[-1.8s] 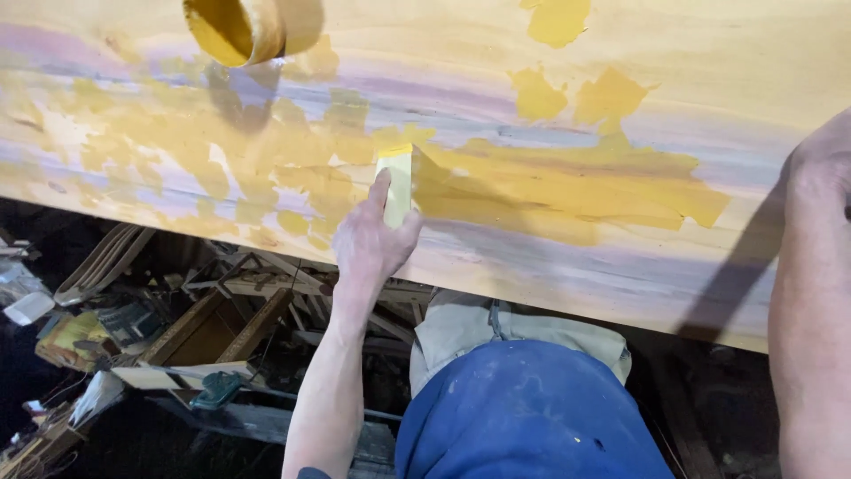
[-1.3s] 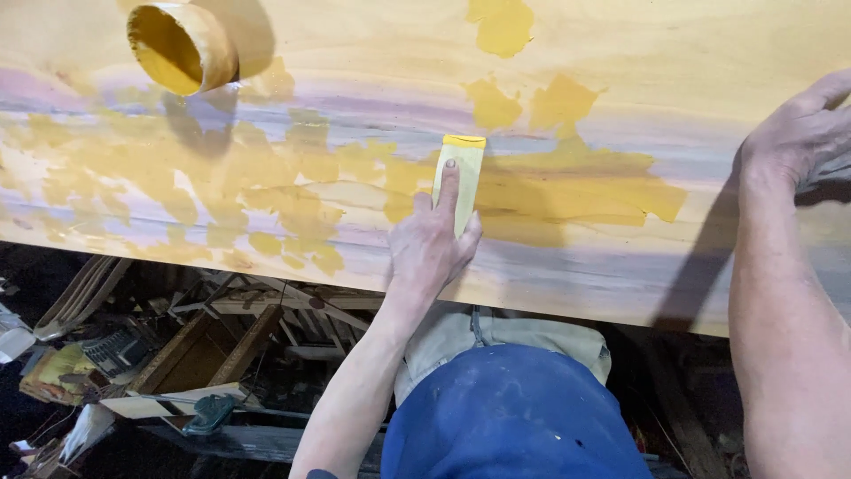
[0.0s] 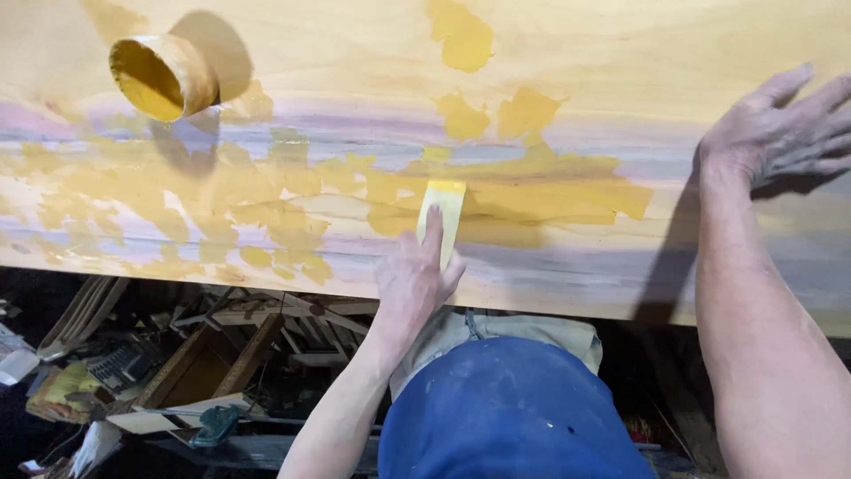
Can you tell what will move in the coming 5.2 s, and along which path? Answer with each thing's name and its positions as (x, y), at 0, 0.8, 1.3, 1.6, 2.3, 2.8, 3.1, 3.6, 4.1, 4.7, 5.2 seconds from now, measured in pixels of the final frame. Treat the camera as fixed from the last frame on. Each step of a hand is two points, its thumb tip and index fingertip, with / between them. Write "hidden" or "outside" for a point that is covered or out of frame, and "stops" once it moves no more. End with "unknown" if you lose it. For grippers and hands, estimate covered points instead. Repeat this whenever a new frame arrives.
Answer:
pale yellow putty scraper: (440, 224) (435, 225) (430, 215) (422, 206) (378, 205) (363, 169) (373, 203) (341, 172) (366, 168) (373, 184) (366, 183)
left hand: (455, 248)/(432, 204) (423, 245)/(423, 210) (444, 237)/(419, 201) (432, 231)/(410, 192) (399, 219)/(363, 188) (386, 196)/(352, 167) (384, 218)/(359, 185) (363, 191)/(338, 163) (382, 192)/(358, 161) (402, 204)/(365, 164) (352, 196)/(348, 169)
right hand: (806, 67)/(847, 72) (807, 69)/(825, 82) (803, 68)/(845, 71) (798, 67)/outside (803, 78)/(797, 103) (800, 77)/(833, 85) (797, 74)/(838, 82) (800, 74)/(850, 76) (798, 77)/outside (797, 73)/outside (797, 77)/outside

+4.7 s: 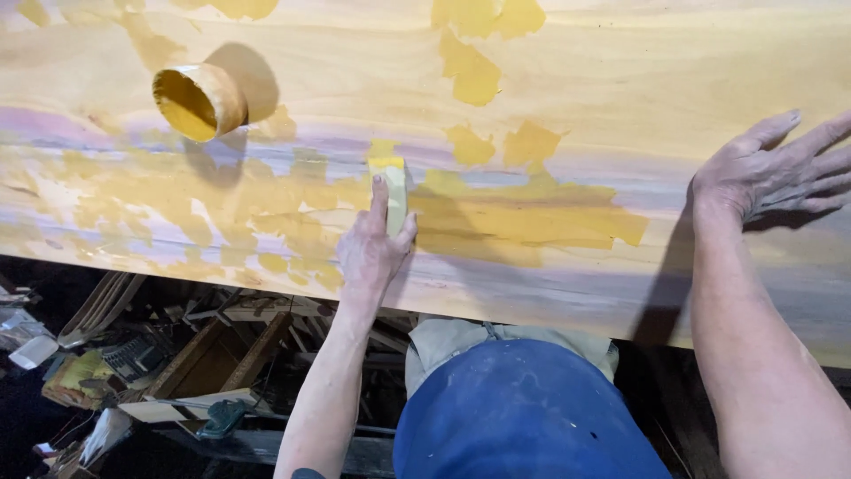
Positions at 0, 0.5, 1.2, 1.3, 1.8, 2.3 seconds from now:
pale yellow putty scraper: (388, 197) (381, 197) (367, 166) (380, 177) (366, 186) (380, 225)
left hand: (413, 217)/(381, 178) (368, 208)/(365, 183) (386, 187)/(359, 159) (398, 202)/(373, 173) (388, 204)/(356, 176) (398, 243)/(368, 222)
right hand: (797, 117)/outside (797, 120)/outside (797, 119)/(815, 132) (799, 119)/(809, 134) (804, 115)/(812, 138) (780, 46)/(754, 81)

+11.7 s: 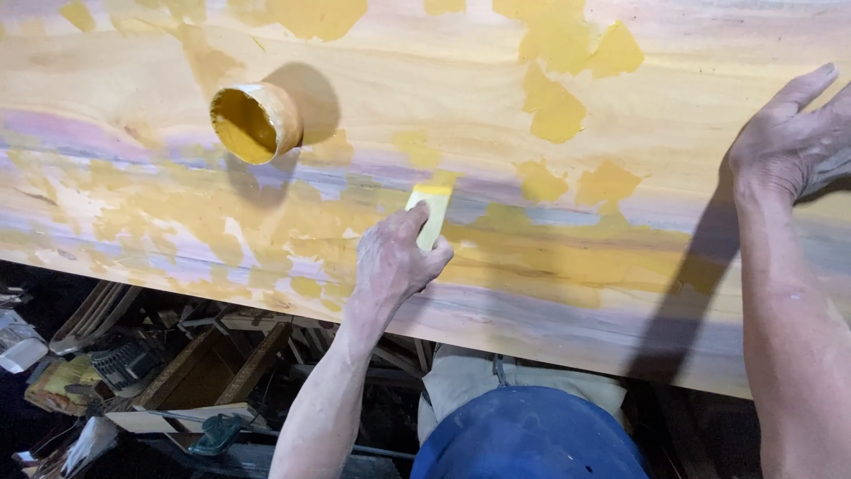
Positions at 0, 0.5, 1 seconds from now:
pale yellow putty scraper: (427, 217) (429, 195) (450, 163)
left hand: (436, 243)/(422, 226) (436, 220)/(423, 181) (444, 197)/(449, 159)

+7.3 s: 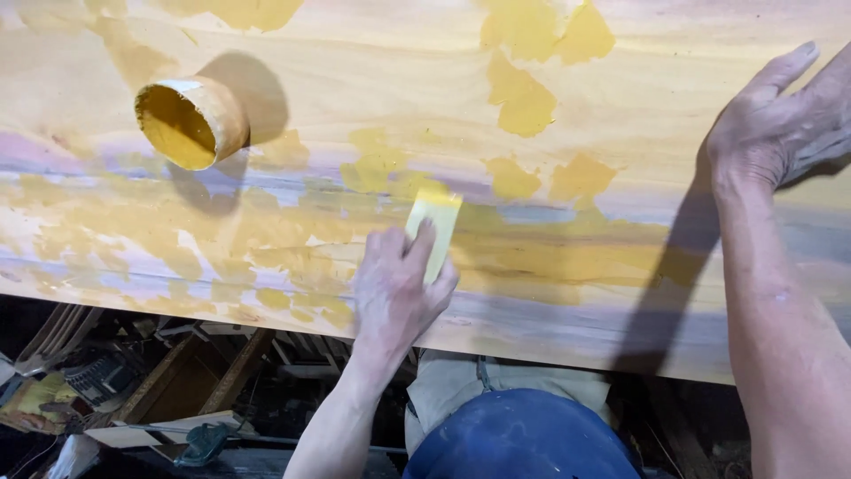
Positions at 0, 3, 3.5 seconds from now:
pale yellow putty scraper: (431, 234) (407, 231) (393, 179)
left hand: (442, 257)/(428, 224) (395, 234)/(391, 202) (406, 205)/(380, 180)

